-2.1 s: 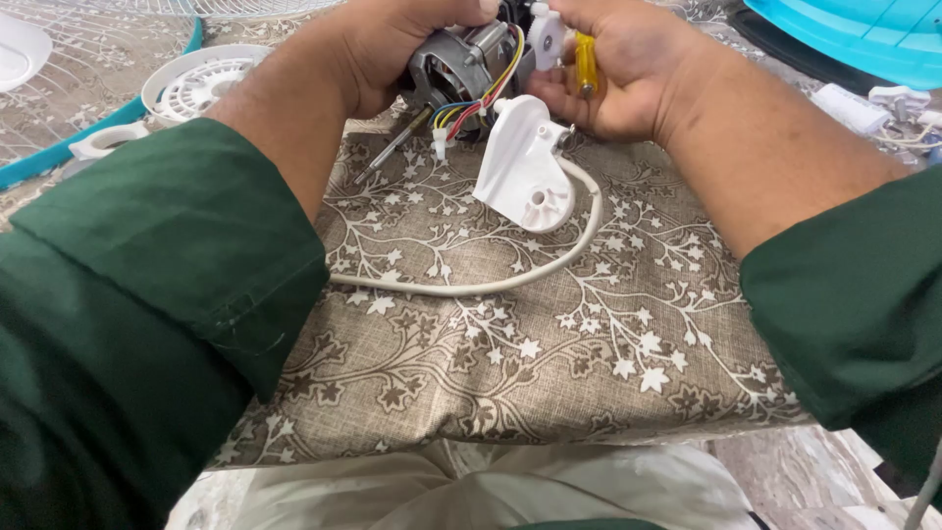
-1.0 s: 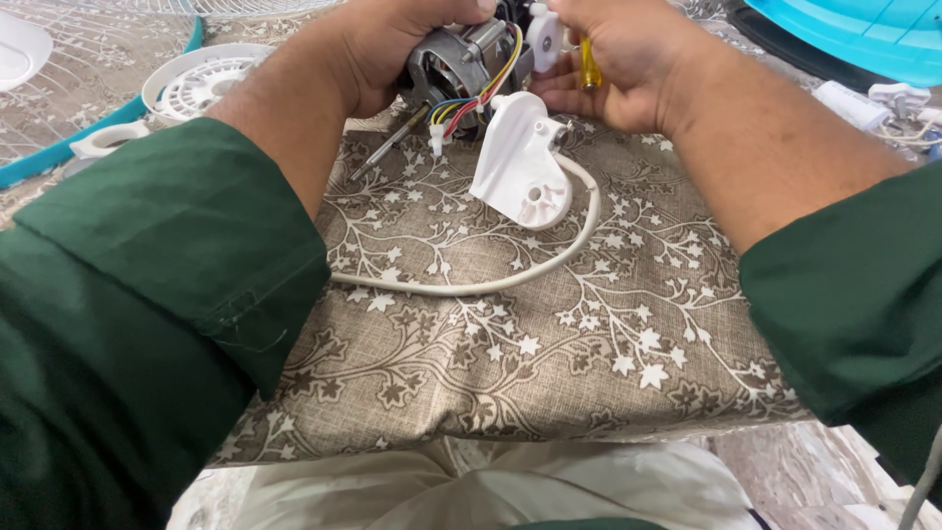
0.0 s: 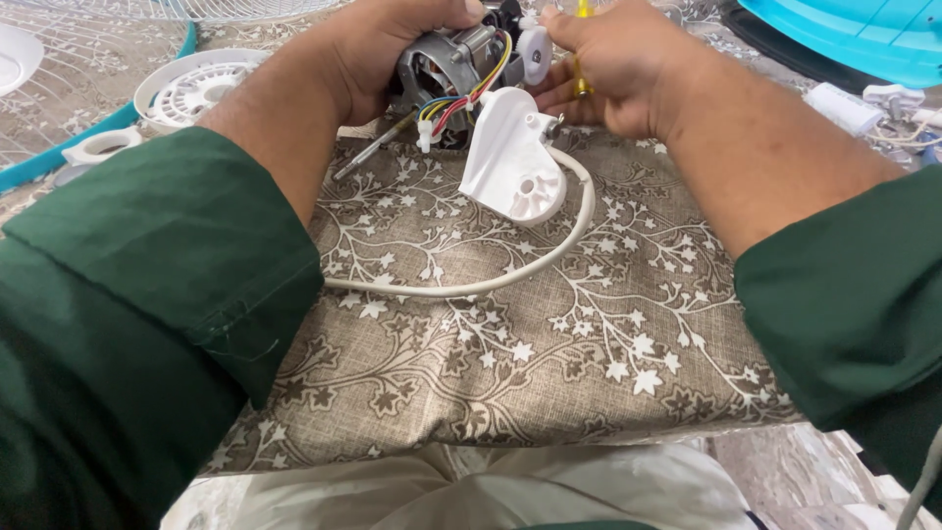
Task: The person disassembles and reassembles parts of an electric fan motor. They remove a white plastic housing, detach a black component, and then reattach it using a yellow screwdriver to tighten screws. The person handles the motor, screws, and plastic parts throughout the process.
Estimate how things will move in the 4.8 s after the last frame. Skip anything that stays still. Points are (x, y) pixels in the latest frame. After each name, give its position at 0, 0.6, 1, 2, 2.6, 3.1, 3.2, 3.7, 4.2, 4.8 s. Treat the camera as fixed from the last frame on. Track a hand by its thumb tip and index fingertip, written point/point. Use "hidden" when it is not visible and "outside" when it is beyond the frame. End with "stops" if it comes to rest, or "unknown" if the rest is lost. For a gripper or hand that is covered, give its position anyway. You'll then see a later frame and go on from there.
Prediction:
gray metal fan motor: (453, 71) (457, 70) (459, 69) (461, 114) (461, 114) (461, 114) (461, 114) (461, 114) (460, 124) (474, 123)
white plastic mounting bracket: (512, 159) (512, 159) (512, 159) (512, 159) (512, 159) (512, 159) (512, 159) (512, 159) (583, 158) (594, 152)
yellow screwdriver: (583, 52) (588, 13) (591, 17) (613, 32) (620, 122) (640, 129) (661, 132) hidden hidden (737, 164)
white power cord: (500, 281) (500, 281) (500, 281) (500, 281) (500, 281) (500, 281) (500, 281) (500, 281) (589, 284) (667, 273)
left hand: (469, 13)/(478, 38) (473, 8)/(484, 36) (475, 12)/(486, 42) (444, 9)/(443, 36) (306, 225)/(285, 179) (321, 285)/(300, 243) (321, 284)/(302, 243) (325, 277)/(302, 238) (324, 277)/(303, 237) (332, 273)/(316, 238)
right hand: (552, 19)/(539, 64) (534, 86)/(559, 42) (541, 83)/(571, 37) (569, 89)/(597, 61) (584, 165)/(635, 131) (642, 138)/(663, 114) (651, 147)/(659, 111) (474, 207)/(559, 122) (536, 192)/(509, 139) (630, 124)/(627, 108)

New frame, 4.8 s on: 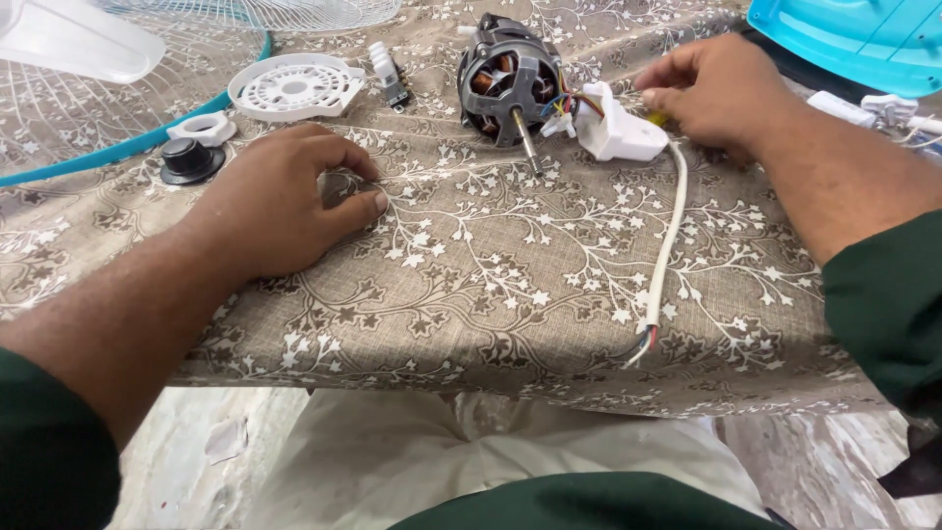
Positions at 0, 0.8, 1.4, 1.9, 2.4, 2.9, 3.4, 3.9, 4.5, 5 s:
gray metal fan motor: (509, 82) (517, 61) (495, 64) (465, 42) (479, 50) (479, 46) (487, 64) (495, 77) (509, 83) (504, 82)
white plastic mounting bracket: (615, 128) (618, 116) (607, 84) (584, 74) (562, 64) (562, 64) (562, 64) (562, 64) hidden hidden
white power cord: (673, 228) (673, 228) (699, 204) (684, 137) (664, 48) (637, 19) stops
left hand: (382, 206)/(369, 179) (512, 128)/(473, 58) (511, 130)/(433, 48) (485, 98)/(411, 43) (492, 111)/(424, 34) (497, 98)/(422, 42) (511, 130)/(425, 51) (463, 80)/(418, 67) (421, 12)/(422, 47) outside/(394, 39)
right hand: (650, 101)/(648, 88) (605, 171)/(586, 68) (616, 109)/(612, 63) unknown

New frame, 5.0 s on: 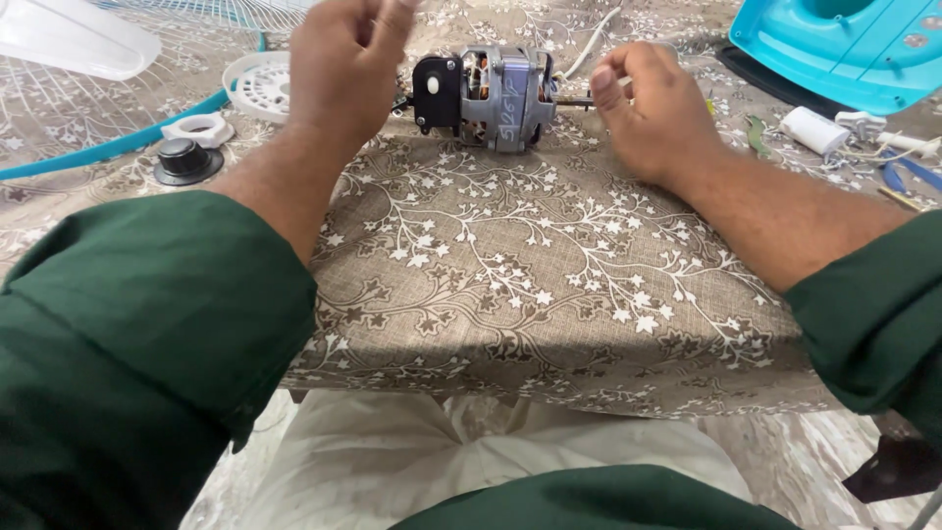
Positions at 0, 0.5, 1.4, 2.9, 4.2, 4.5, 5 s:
gray metal fan motor: (496, 99) (498, 103) (479, 96) (532, 100) (528, 89) (524, 85) (517, 88)
left hand: (401, 11)/(388, 54) (456, 121)/(434, 88) (420, 104)/(452, 96) (482, 139)/(497, 97) (454, 71)/(470, 42) (470, 94)/(470, 66) (463, 111)/(419, 35)
right hand: (594, 81)/(611, 72) (598, 102)/(610, 88) (480, 127)/(505, 117) (542, 88)/(572, 58) (529, 151)/(546, 47) (514, 145)/(539, 33) (524, 138)/(558, 48)

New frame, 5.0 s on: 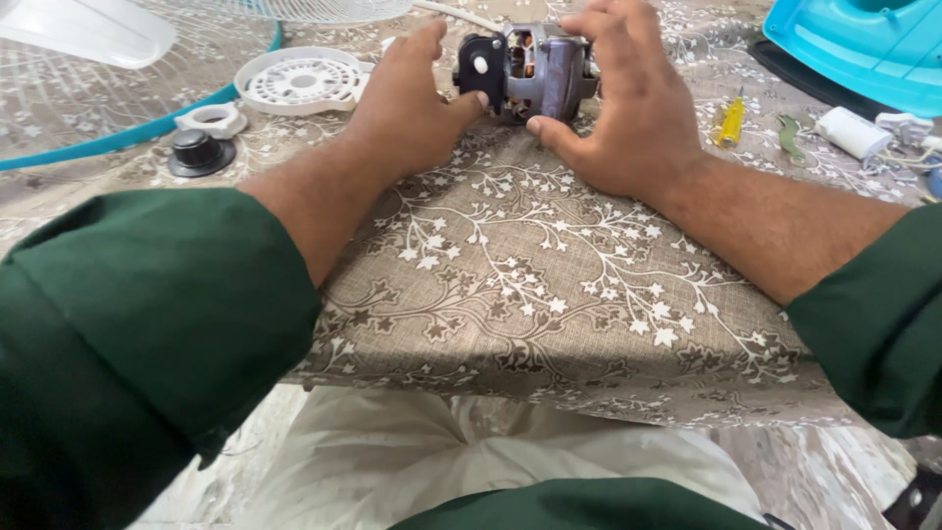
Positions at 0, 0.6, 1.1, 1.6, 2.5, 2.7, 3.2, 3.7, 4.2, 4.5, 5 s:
gray metal fan motor: (536, 74) (538, 73) (526, 73) (526, 73) (526, 73) (526, 73) (534, 68) (551, 63) (545, 76) (568, 70) (568, 70)
yellow screwdriver: (732, 119) (732, 119) (716, 127) (704, 133) hidden hidden (705, 129) stops
round white slotted motor cover: (303, 81) (307, 77) (297, 72) (309, 77) (309, 77) (309, 77) (309, 77) (309, 78) (308, 80) (322, 72) (285, 72)
black round knob cap: (199, 152) (199, 152) (199, 152) (200, 151) (202, 149) (201, 154) (175, 166) stops
left hand: (479, 96)/(438, 17) (330, 148)/(299, 101) (364, 137)/(315, 71) (291, 37)/(287, 61) (214, 169)/(194, 128) (210, 170)/(184, 138) (279, 125)/(244, 59) (183, 52)/(177, 48) (342, 116)/(294, 86) (350, 115)/(322, 62) (432, 79)/(411, 26)
right hand: (540, 126)/(580, 31) (560, 143)/(571, 38) (656, 135)/(695, 96) (664, 152)/(681, 130) (568, 137)/(575, 102) (511, 153)/(502, 60) (529, 122)/(555, 18) (545, 110)/(594, 38) (540, 131)/(575, 20) (594, 153)/(602, 28) (773, 129)/(813, 94)

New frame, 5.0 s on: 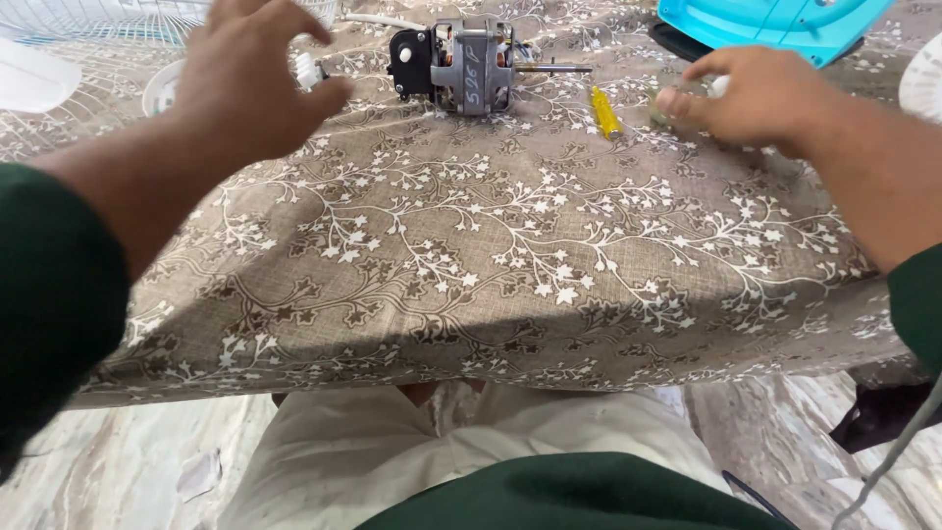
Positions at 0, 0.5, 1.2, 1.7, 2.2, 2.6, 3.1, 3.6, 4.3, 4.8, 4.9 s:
round white slotted motor cover: (168, 91) (168, 91) (168, 91) (168, 91) (168, 91) (168, 91) (168, 91) (168, 91) (184, 131) (136, 137) (126, 141)
black round knob cap: (80, 206) (80, 206) (80, 206) (80, 206) (80, 206) (80, 206) (80, 206) (18, 239) outside (39, 216) (41, 213)
turquoise plastic fan base: (773, 21) (773, 21) (681, 33) (622, 31) (529, 20) stops
left hand: (342, 93)/(314, 44) (414, 117)/(373, 54) (422, 123)/(378, 62) (424, 125)/(383, 58) (420, 132)/(378, 50) (409, 187)/(365, 96) (143, 248)/(83, 170) (102, 252)/(51, 223) (44, 208)/(12, 182) (99, 219)/(77, 193) (96, 217)/(76, 186)
right hand: (669, 108)/(701, 73) (759, 6)/(815, 1) (681, 52)/(730, 64) (617, 52)/(652, 42) (525, 145)/(567, 57) (534, 142)/(582, 43) (382, 142)/(390, 93) (228, 202)/(221, 158) (259, 172)/(251, 157) (265, 194)/(259, 173) (274, 203)/(261, 176)

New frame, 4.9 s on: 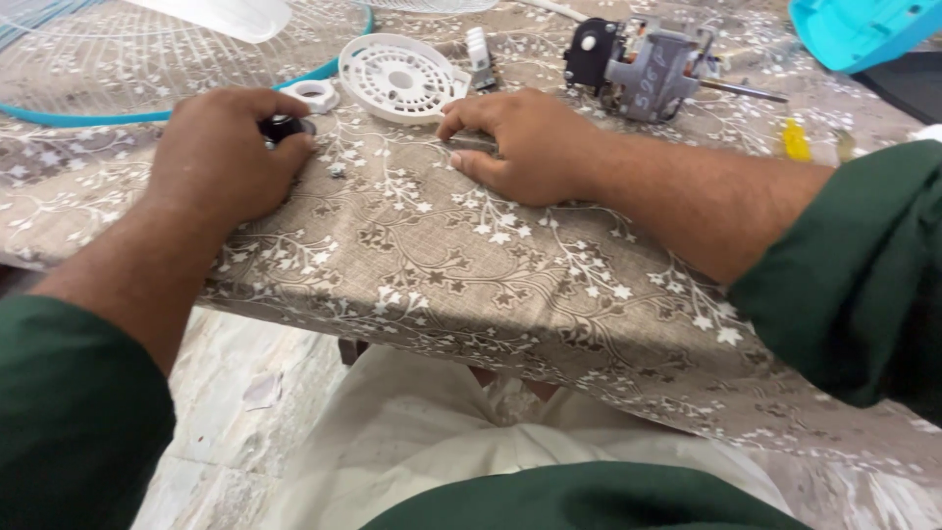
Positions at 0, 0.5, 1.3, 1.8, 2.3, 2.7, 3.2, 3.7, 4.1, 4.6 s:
gray metal fan motor: (648, 71) (647, 55) (681, 77) (678, 69) (717, 73) (717, 73) (717, 73) (717, 73) (721, 46) (721, 45)
yellow screwdriver: (795, 140) (795, 140) (795, 140) (795, 140) (795, 140) (804, 147) (619, 127) (617, 120) (643, 99) (650, 91)
round white slotted motor cover: (400, 78) (437, 81) stops
black round knob cap: (286, 128) (295, 129) (310, 128) (320, 128) stops
left hand: (309, 141)/(299, 111) (302, 137)/(291, 107) (552, 110)/(531, 48) (504, 139)/(490, 104) (507, 134)/(485, 102) (541, 136)/(517, 110) (612, 57)/(607, 102) (620, 32)/(629, 61) (622, 35)/(615, 90) (613, 25)/(614, 61)
right hand: (458, 162)/(449, 134) (602, 93)/(650, 16) (626, 117)/(672, 36) (621, 115)/(688, 24) (795, 34)/(807, 49) (771, 128)/(795, 142) (600, 102)/(619, 102) (617, 108)/(595, 136) (637, 90)/(605, 109) (643, 83)/(612, 97)

